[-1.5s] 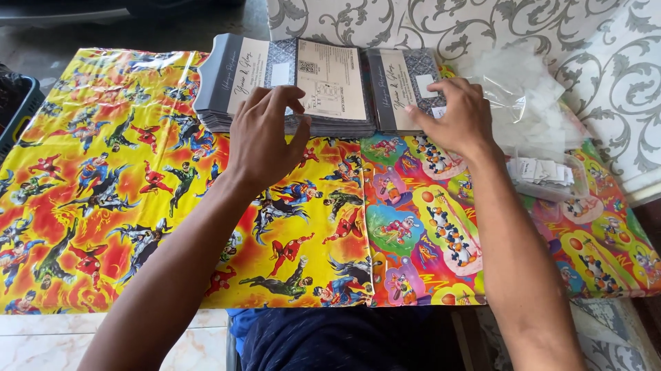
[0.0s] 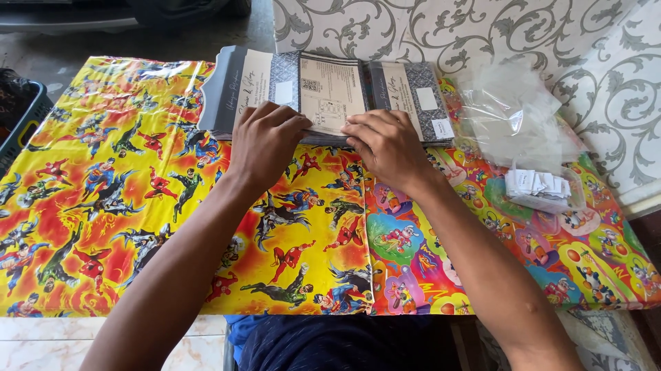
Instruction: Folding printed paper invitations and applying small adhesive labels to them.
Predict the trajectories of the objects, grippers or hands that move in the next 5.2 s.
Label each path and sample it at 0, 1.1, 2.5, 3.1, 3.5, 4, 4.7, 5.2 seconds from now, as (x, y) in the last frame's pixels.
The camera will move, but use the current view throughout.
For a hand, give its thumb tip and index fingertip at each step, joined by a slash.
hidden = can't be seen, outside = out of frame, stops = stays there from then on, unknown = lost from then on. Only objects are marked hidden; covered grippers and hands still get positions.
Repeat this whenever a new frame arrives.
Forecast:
grey and cream printed invitation: (294, 93) (300, 89) (430, 106) (357, 92) (332, 109) (350, 123) (336, 120) (341, 101)
left hand: (302, 131)/(309, 123) (299, 128)/(299, 117) (269, 97)/(273, 80) (298, 107)/(289, 76) (283, 114)/(274, 105) (292, 134)/(283, 116) (287, 134)/(285, 133) (284, 147)/(292, 140)
right hand: (347, 138)/(348, 131) (368, 122)/(361, 121) (502, 50)/(503, 42) (412, 84)/(406, 91) (387, 109)/(388, 119) (401, 125)/(403, 132) (407, 138)/(399, 123) (400, 138)/(407, 116)

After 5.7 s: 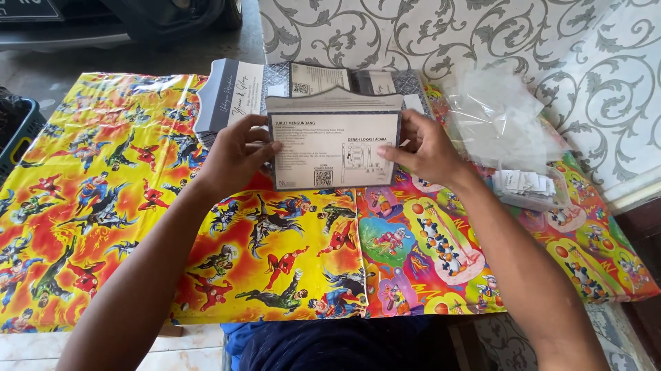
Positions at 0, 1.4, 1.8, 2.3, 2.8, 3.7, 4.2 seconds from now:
grey and cream printed invitation: (335, 144) (333, 189) (334, 195) (335, 195) (335, 195) (339, 190) (338, 190)
left hand: (279, 147)/(281, 125) (292, 178)/(291, 161) (298, 188)/(294, 163) stops
right hand: (379, 154)/(382, 126) (333, 212)/(349, 211) (286, 224)/(318, 214) (275, 227)/(309, 221) (284, 227)/(316, 221) (408, 212)/(409, 196) (399, 213)/(398, 202)

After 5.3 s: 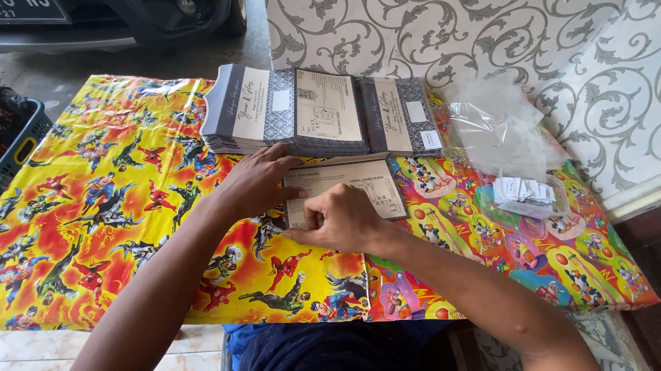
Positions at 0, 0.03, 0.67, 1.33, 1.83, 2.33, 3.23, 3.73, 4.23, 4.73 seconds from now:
right hand: (289, 233)/(316, 232) (287, 233)/(315, 232) (320, 228)/(345, 219) (406, 221)/(414, 209) (404, 218)/(410, 205) (401, 217)/(408, 203) (343, 227)/(365, 218) (284, 234)/(321, 226) (318, 228)/(356, 220) (413, 218)/(421, 210)

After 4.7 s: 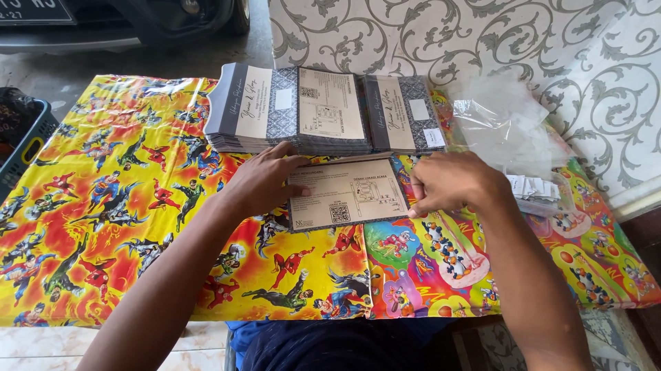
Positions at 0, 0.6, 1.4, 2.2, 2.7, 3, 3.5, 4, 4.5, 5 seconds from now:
grey and cream printed invitation: (346, 193) (342, 211) (345, 215) (350, 219) (352, 220) (368, 221) stops
left hand: (305, 188)/(310, 163) (305, 196)/(317, 176) (310, 190)/(323, 181) (313, 196)/(322, 189) (314, 202)/(324, 191) (331, 222)/(334, 204) (303, 215)/(304, 199) (310, 208)/(307, 200) (316, 215)/(306, 201) (314, 216)/(304, 201)
right hand: (415, 216)/(424, 208) (383, 173)/(402, 170) (407, 192)/(422, 185) (415, 198)/(423, 192) (378, 186)/(388, 183) (379, 183)/(389, 180) (350, 185)/(365, 180) (304, 186)/(322, 183) (316, 183)/(336, 178) (398, 187)/(410, 183)

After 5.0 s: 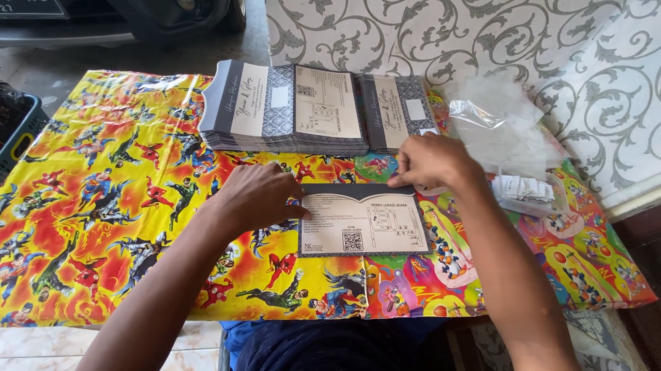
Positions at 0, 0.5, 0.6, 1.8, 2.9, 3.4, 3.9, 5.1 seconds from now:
right hand: (395, 187)/(406, 183) (412, 189)/(423, 181) (412, 190)/(422, 182) (408, 186)/(422, 181) (405, 185)/(418, 182) (408, 187)/(419, 181) (373, 185)/(384, 181) (312, 181)/(332, 181)

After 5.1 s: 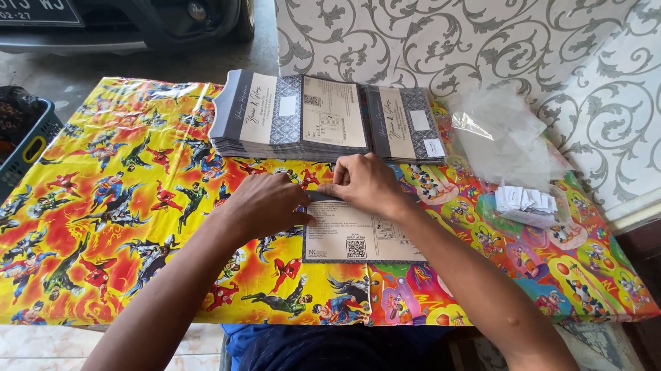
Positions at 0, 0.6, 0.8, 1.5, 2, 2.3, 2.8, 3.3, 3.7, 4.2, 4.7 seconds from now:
right hand: (317, 188)/(337, 187) (398, 193)/(406, 186) (412, 195)/(420, 187) (412, 195)/(421, 189) (371, 193)/(380, 190) (337, 195)/(346, 190) (310, 188)/(328, 186) (299, 186)/(331, 188) (299, 189)/(332, 189) (297, 186)/(332, 189) (318, 193)/(344, 189)

